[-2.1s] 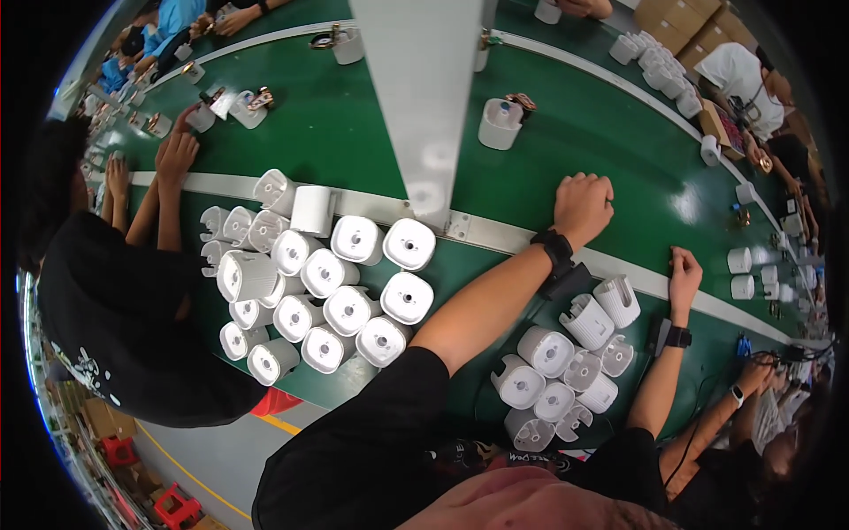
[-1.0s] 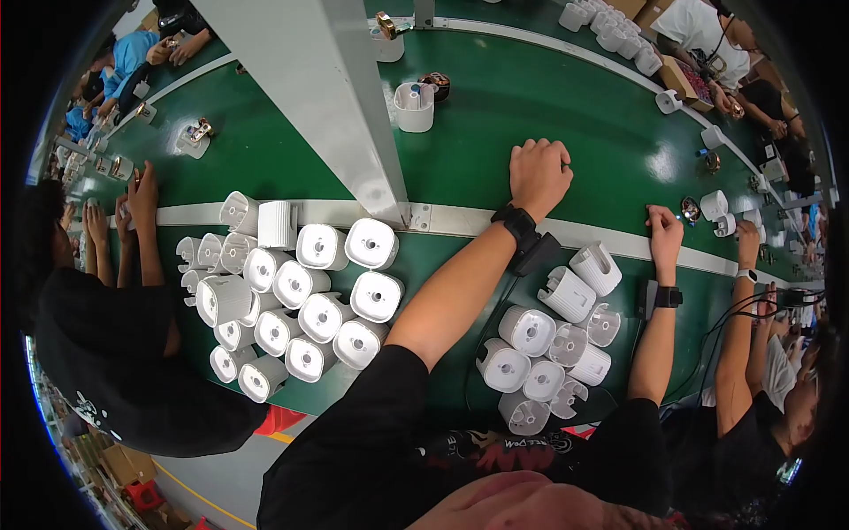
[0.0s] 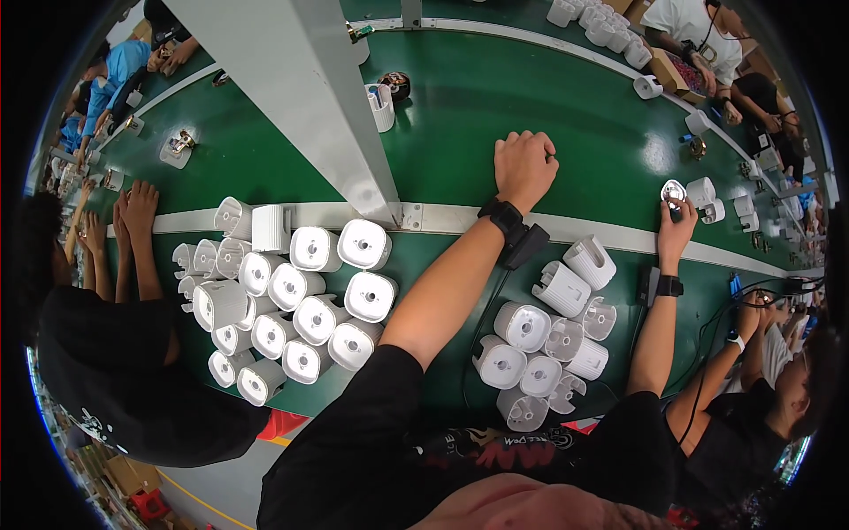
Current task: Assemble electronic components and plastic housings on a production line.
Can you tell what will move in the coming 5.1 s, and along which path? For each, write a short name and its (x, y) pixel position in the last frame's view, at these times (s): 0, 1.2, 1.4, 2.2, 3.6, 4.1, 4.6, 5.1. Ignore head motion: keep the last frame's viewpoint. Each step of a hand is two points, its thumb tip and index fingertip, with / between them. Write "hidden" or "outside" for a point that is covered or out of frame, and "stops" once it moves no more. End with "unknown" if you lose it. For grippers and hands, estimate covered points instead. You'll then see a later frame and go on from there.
white plastic housing: (590, 262) (594, 197) (587, 185) (593, 179) (603, 198) (588, 188) (596, 186) (599, 199)
copper-rimmed module with blue battery: (674, 195) (639, 180) (635, 180) (639, 186) (651, 193) (621, 186) (629, 173) (635, 181)
left hand: (548, 158)/(547, 153) (593, 218)/(600, 174) (592, 209)/(588, 162) (598, 209)/(600, 159) (595, 232)/(613, 186) (582, 220)/(601, 183) (591, 217)/(607, 177) (595, 221)/(609, 182)
right hand: (664, 201)/(675, 196) (656, 189)/(665, 188) (645, 199)/(666, 200) (644, 196)/(632, 195) (620, 196)/(630, 185) (601, 210)/(603, 189) (584, 219)/(610, 174) (587, 218)/(607, 179)

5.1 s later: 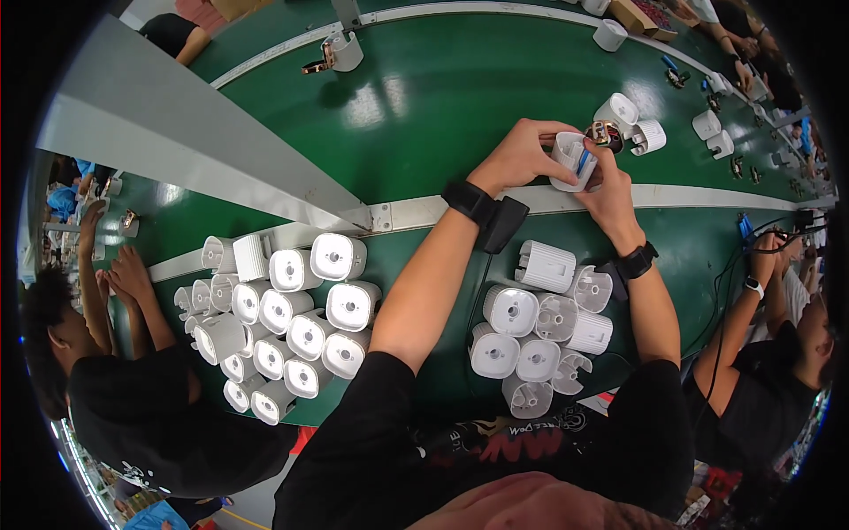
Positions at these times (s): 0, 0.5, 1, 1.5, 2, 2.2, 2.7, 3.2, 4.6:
white plastic housing: (572, 162) (487, 92) (464, 88) (447, 93) (424, 103) stops
copper-rimmed module with blue battery: (605, 135) (496, 71) (471, 65) (452, 68) (427, 71) stops
white plastic housing: (617, 114) (617, 114) (589, 202) (588, 242) stops
white plastic housing: (646, 136) (646, 136) (646, 136) (618, 138) (575, 151) (570, 147) (537, 116) (524, 112) (508, 106)
white plastic housing: hidden (694, 119) (694, 119) (694, 119) (694, 119) (694, 119) (694, 119) (694, 119) (652, 107)
left hand: (574, 184)/(582, 140) (506, 110)/(473, 74) (492, 82)/(439, 60) (469, 78)/(423, 66) (575, 172)/(568, 109) (572, 184)/(569, 122) (558, 147)/(527, 98) (549, 132)/(508, 93) (528, 120)/(495, 91)
right hand: (569, 182)/(581, 138) (617, 140)/(625, 112) (616, 201)/(610, 184) (622, 158)/(628, 125) (580, 162)/(582, 140) (580, 163)/(576, 141) (622, 147)/(616, 141) (613, 150)/(608, 147) (641, 114)/(667, 99)

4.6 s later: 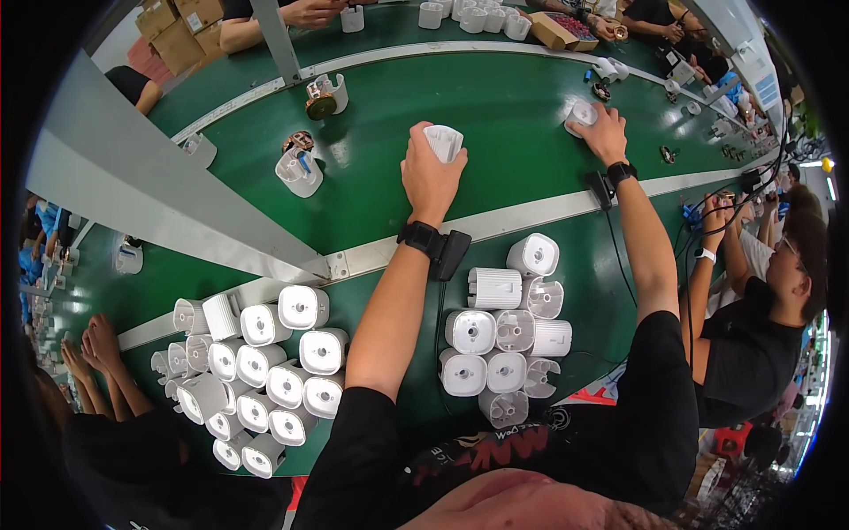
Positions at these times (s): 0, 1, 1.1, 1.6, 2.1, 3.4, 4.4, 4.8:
white plastic housing: (442, 143) (441, 140) (445, 140) (449, 146) (494, 160) (488, 165) (491, 177) (491, 175)
copper-rimmed module with blue battery: hidden (602, 129) (597, 130) (565, 140) (554, 122) (518, 142) (494, 130) (502, 131)
white plastic housing: (580, 117) (532, 275) stops
left hand: (463, 152)/(430, 128) (464, 148)/(429, 124) (464, 147)/(427, 123) (470, 163)/(439, 132) (510, 192)/(487, 139) (492, 193)/(485, 148) (489, 198)/(492, 151) (492, 195)/(496, 150)
right hand: (571, 125)/(595, 105) (620, 149)/(623, 140) (610, 141)/(613, 136) (574, 141)/(563, 139) (540, 134)/(533, 127) (504, 197)/(499, 157) (499, 162)/(494, 150) (509, 161)/(508, 155)

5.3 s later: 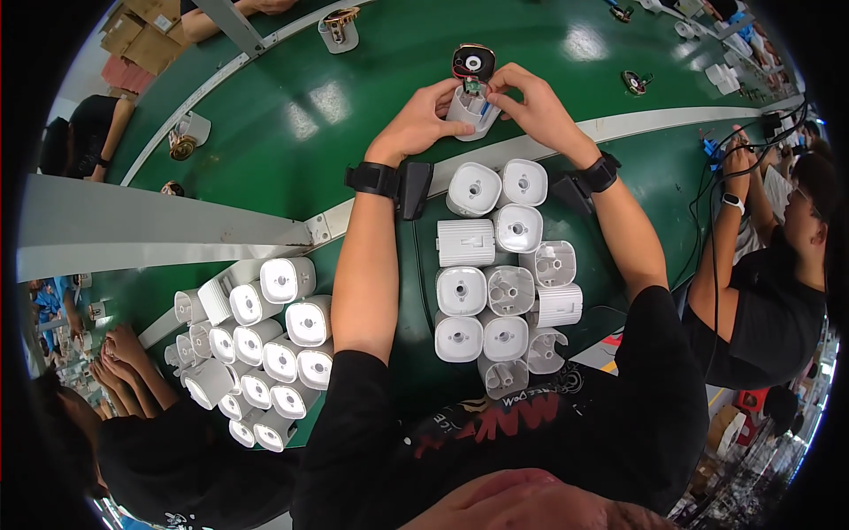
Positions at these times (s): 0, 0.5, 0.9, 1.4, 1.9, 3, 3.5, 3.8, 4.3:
white plastic housing: (472, 113) (356, 80) (328, 88) (318, 94) (302, 97) (239, 140) stops
copper-rimmed module with blue battery: (474, 64) (375, 57) (342, 63) (322, 71) (309, 77) (189, 161) stops
white plastic housing: (523, 183) (523, 183) (523, 183) (523, 183) (523, 183) (524, 165) (443, 82) (456, 86) (464, 93)
copper-rimmed module with blue battery: (634, 82) (629, 82) (624, 87) (657, 120) (678, 143) (659, 95) (527, 53) (524, 45) (523, 53)
left hand: (474, 133)/(475, 86) (378, 90)/(336, 77) (358, 91)/(304, 93) (343, 85)/(294, 99) (333, 87)/(287, 100) (517, 191)/(532, 153) (460, 108)/(451, 64) (467, 119)/(465, 65) (472, 127)/(456, 77)
right hand: (491, 96)/(488, 88) (621, 71)/(627, 66) (617, 87)/(624, 80) (648, 121)/(654, 121) (595, 107)/(597, 107) (660, 104)/(656, 103) (537, 59)/(523, 48) (505, 66)/(504, 50) (504, 79)/(503, 60)

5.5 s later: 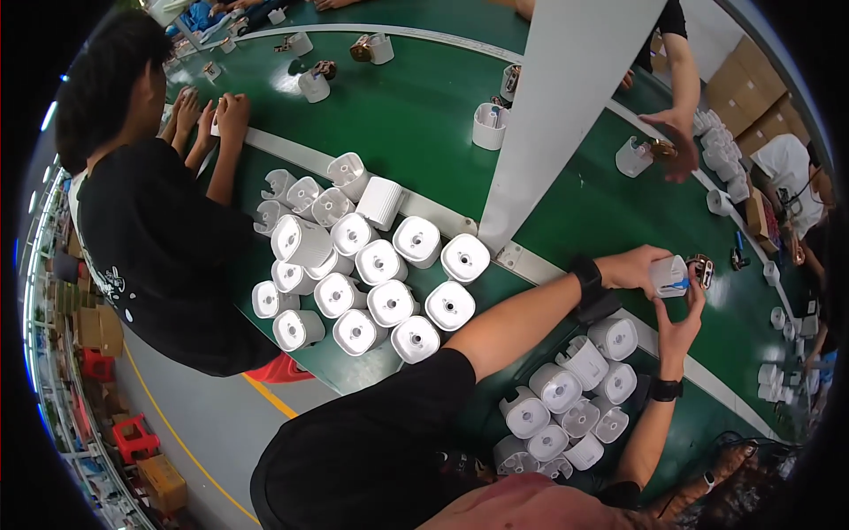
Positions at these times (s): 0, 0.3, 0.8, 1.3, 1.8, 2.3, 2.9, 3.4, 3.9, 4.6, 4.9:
white plastic housing: (614, 337) (614, 337) (614, 337) (614, 337) (614, 337) (614, 337) (612, 339) (670, 300) (665, 327) (655, 353) (660, 357)
white plastic housing: (669, 276) (672, 278) (659, 276) (653, 280) (654, 282) (643, 253) (609, 196) (534, 149) stops
copper-rimmed module with blue battery: (700, 270) (698, 267) (699, 265) (699, 271) (699, 273) (687, 259) (654, 220) (637, 209) stops
right hand: (660, 301)/(694, 273) (654, 300)/(692, 270) (654, 292)/(688, 267) (652, 302)/(687, 275) (655, 303)/(685, 278) (656, 303)/(676, 275) (603, 367)/(610, 319) (682, 299)/(678, 293) (679, 321)/(681, 315) (655, 354)/(660, 331) (641, 401)/(685, 354)

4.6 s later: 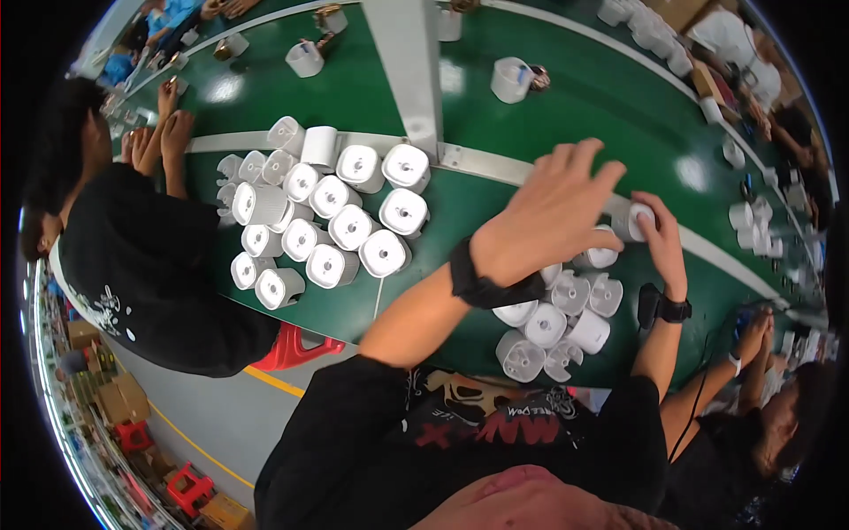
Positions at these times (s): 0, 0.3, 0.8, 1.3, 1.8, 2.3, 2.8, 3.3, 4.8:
white plastic housing: (634, 221) (637, 219) (632, 233) (597, 236) (502, 219) (452, 201) (450, 201) (431, 203) (426, 204)
white plastic housing: (598, 248) (598, 248) (598, 248) (565, 230) (454, 216) (404, 213) (403, 215) (394, 232) (390, 232)
small cluster of white housings: (560, 299) (560, 299) (554, 293) (535, 273) (458, 271) (418, 269) (410, 270) (408, 283) (403, 283)
large cluster of white housings: (322, 209) (322, 209) (322, 209) (322, 209) (322, 209) (322, 209) (305, 218) (301, 210) (313, 207)
pair of white plastic housings: (540, 359) (540, 359) (540, 359) (540, 359) (540, 359) (540, 359) (540, 359) (540, 359) (529, 312)
left hand: (609, 244)/(619, 172) (503, 348)/(561, 244) (498, 373)/(554, 320) (496, 358)/(541, 304) (463, 334)/(467, 291) (431, 324)/(412, 296) (301, 301)/(250, 299) (291, 290)/(252, 281) (488, 350)/(519, 325)
right hand: (634, 223)/(632, 199) (633, 268)/(663, 212) (627, 282)/(622, 224) (575, 265)/(583, 226) (496, 241)/(484, 199) (448, 219)/(432, 179) (461, 203)/(449, 163) (438, 207)/(426, 167) (536, 333)/(523, 291)

